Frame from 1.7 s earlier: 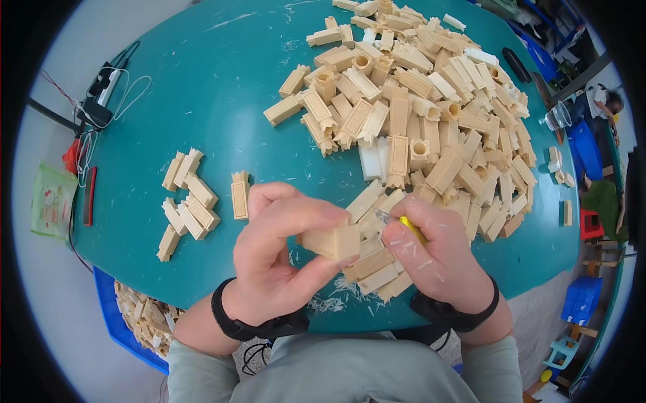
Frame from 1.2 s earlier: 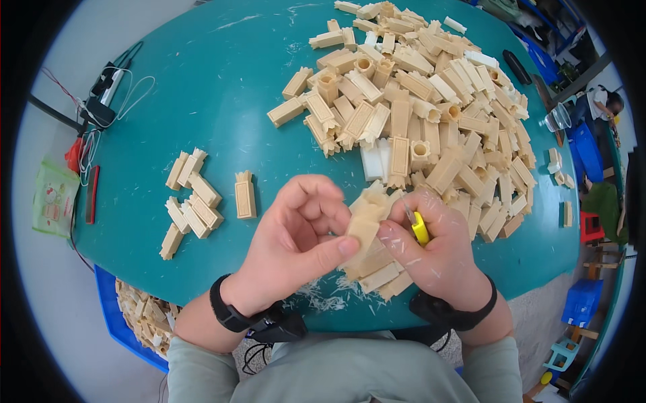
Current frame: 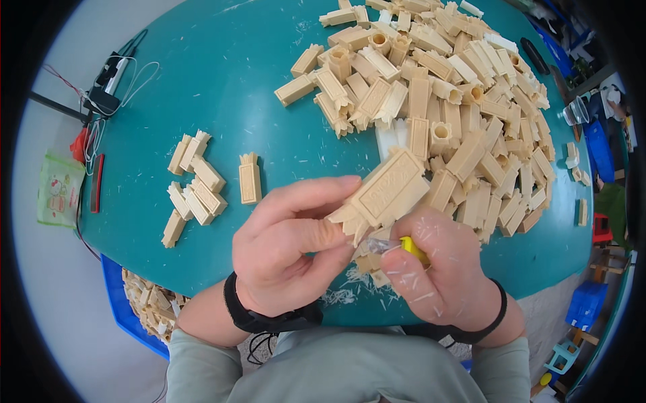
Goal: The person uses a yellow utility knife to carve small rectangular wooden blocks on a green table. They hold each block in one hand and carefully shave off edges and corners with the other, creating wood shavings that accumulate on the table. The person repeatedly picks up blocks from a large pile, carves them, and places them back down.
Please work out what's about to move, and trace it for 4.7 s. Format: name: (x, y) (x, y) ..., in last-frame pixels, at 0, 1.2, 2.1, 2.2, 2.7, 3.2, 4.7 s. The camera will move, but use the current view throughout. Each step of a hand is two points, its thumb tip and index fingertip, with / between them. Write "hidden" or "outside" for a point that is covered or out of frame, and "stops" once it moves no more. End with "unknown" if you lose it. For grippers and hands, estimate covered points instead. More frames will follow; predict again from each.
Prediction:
yellow utility knife: (408, 246) (412, 235) (443, 175) (446, 180) (458, 205) (430, 225) (407, 239)
beige rectangular block: (382, 193) (369, 191) (256, 183) stops
beige rectangular block: (295, 90) (295, 90) (295, 90) (306, 79) (409, 181) (377, 205) (383, 183)
left hand: (348, 233)/(343, 228) (349, 234)/(338, 231) (300, 117)/(296, 88) (301, 101)/(299, 78) (364, 195)/(364, 148) (377, 242)/(378, 174) (355, 233)/(351, 224)
right hand: (372, 266)/(398, 244) (375, 247)/(404, 232) (440, 187)/(437, 194) (439, 187)/(436, 197) (425, 211)/(433, 198) (386, 238)/(405, 214) (379, 255)/(400, 238)

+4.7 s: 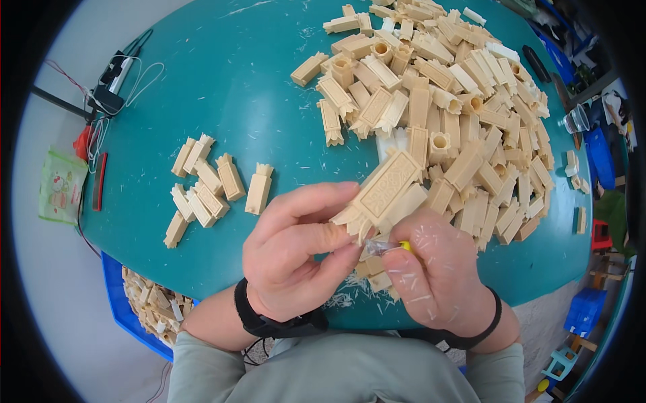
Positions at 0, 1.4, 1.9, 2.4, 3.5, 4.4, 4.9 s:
yellow utility knife: (404, 246) (451, 212) (426, 241) (406, 242) (409, 239) (414, 238) (412, 245)
beige rectangular block: (380, 194) (391, 208) (362, 222) (340, 227) (349, 238) stops
left hand: (354, 239)/(349, 231) (367, 251)/(354, 239) (376, 249)/(373, 191) (357, 243)/(332, 209) (362, 252)/(341, 221) (369, 263)/(355, 207) (364, 266)/(350, 213)
right hand: (376, 261)/(397, 245) (416, 214)/(421, 203) (385, 251)/(398, 210) (377, 254)/(397, 241) (380, 249)/(404, 238) (390, 252)/(404, 244) (380, 264)/(407, 244)

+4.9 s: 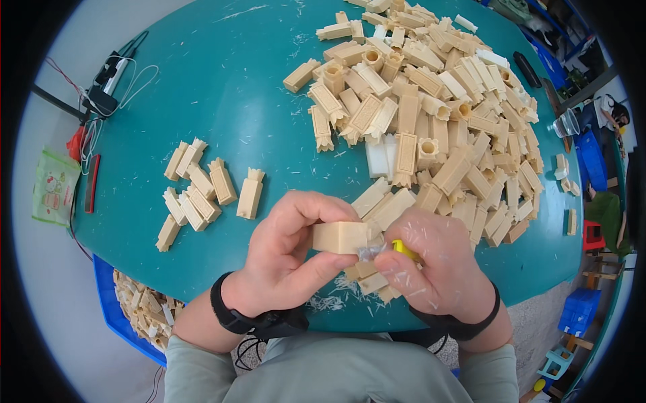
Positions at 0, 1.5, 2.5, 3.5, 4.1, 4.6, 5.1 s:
yellow utility knife: (400, 248) (387, 209) (403, 180) (401, 239) (430, 205) (458, 215) (451, 210)
beige rectangular block: (340, 238) (334, 224) hidden (267, 182) stops
beige rectangular block: (328, 103) (328, 103) hidden (354, 215) (356, 205) (397, 210) (382, 209)
left hand: (353, 267)/(339, 216) (346, 238)/(339, 206) (315, 127)/(339, 108) (349, 233)/(325, 201) (339, 224)/(338, 198) (363, 235)/(365, 212) (345, 235)/(345, 220)
right hand: (369, 266)/(395, 247) (388, 217)/(405, 232) (421, 189)/(414, 212) (361, 262)/(372, 213) (407, 194)/(392, 180) (433, 196)/(411, 197) (416, 202)/(410, 182)

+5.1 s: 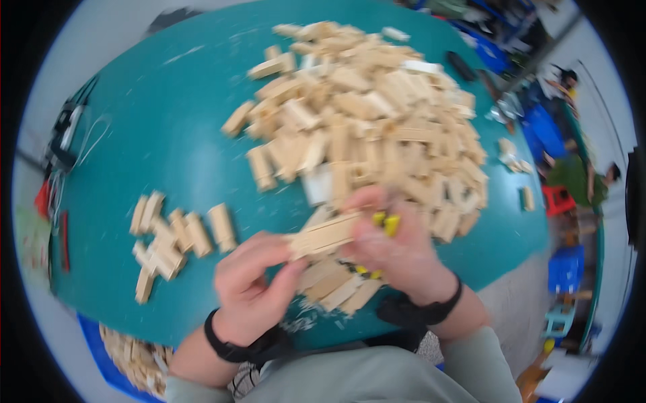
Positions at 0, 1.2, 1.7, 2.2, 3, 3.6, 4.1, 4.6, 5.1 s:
yellow utility knife: (389, 226) (362, 212) (365, 207) (354, 206) (346, 269) (345, 268) (348, 252) (377, 243) (390, 243)
beige rectangular block: (325, 237) (307, 231) (314, 230) (301, 225) (309, 221) (306, 223) (308, 222) (307, 224) (323, 233)
left hand: (299, 264)/(295, 251) (283, 257)/(288, 251) (295, 263)/(298, 252) (280, 261)/(282, 246) (303, 275)/(296, 258) (301, 276)/(294, 259) (299, 272)/(296, 256) (294, 270)/(285, 255) (308, 252)/(294, 225)
right hand: (354, 225)/(347, 208) (336, 213)/(331, 207) (338, 209)/(332, 202) (336, 202)/(333, 187) (323, 284)/(339, 268) (320, 281)/(342, 266) (323, 265)/(345, 252) (344, 256)/(351, 235) (347, 253)/(351, 219)

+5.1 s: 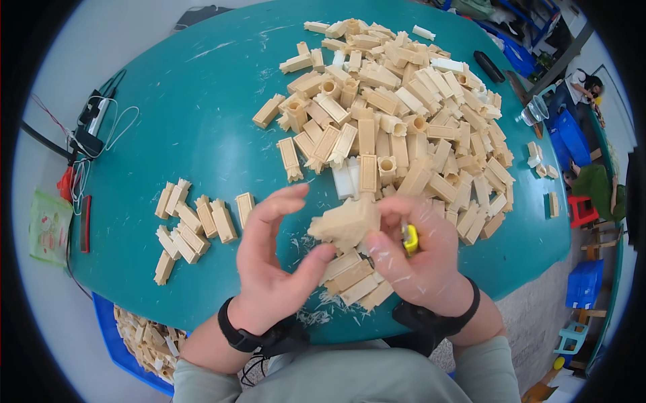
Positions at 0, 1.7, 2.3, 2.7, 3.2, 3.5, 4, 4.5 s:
yellow utility knife: (410, 238) (369, 243) (373, 261) (371, 263) (385, 249) (378, 263) (379, 227) (375, 248)
beige rectangular block: (343, 223) (332, 288) (311, 269) (310, 268) (316, 278) (311, 273) (334, 305) (316, 259)
left hand: (328, 243)/(315, 215) (346, 301)/(328, 272) (328, 288)/(311, 252) (328, 287)/(308, 251) (329, 299)/(317, 262) (328, 295)/(309, 258) (338, 318)/(338, 282) (330, 284)/(318, 238)
right hand: (366, 246)/(372, 212) (348, 255)/(367, 248) (346, 279)/(372, 260) (346, 279)/(372, 262) (359, 266)/(382, 255) (351, 282)/(379, 268) (355, 236)/(380, 233) (357, 265)/(372, 257)

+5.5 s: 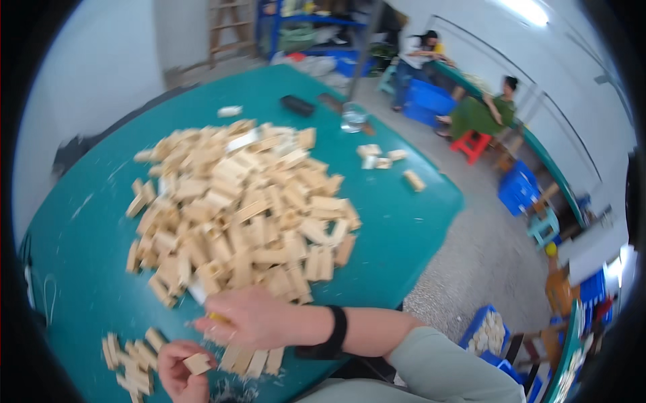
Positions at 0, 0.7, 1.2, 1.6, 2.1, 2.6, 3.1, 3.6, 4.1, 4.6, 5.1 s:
yellow utility knife: (216, 317) (225, 316) (230, 336) (238, 335) (214, 322) hidden hidden hidden hidden hidden (212, 316)
beige rectangular block: (197, 364) (194, 347) (200, 358) (208, 353) (176, 362) (159, 336) hidden hidden hidden (137, 334) (174, 348)
left hand: (200, 375)/(190, 350) (206, 358)/(190, 340) (218, 364)/(187, 353) (221, 355)/(199, 351) (184, 365)/(164, 350) (168, 343)/(158, 331) (168, 345)/(169, 325) (165, 345)/(163, 327) (156, 342)/(153, 327) (137, 344)/(133, 322) (192, 359)/(156, 339)
right hand: (205, 326)/(224, 318) (212, 323)/(231, 320) (221, 351)/(235, 342) (228, 352)/(242, 338) (201, 328)/(223, 329) (192, 311)/(205, 322) (249, 338)/(265, 360) (196, 254)/(196, 267) (186, 291)/(192, 310) (173, 276)/(180, 311) (195, 326)/(201, 329)

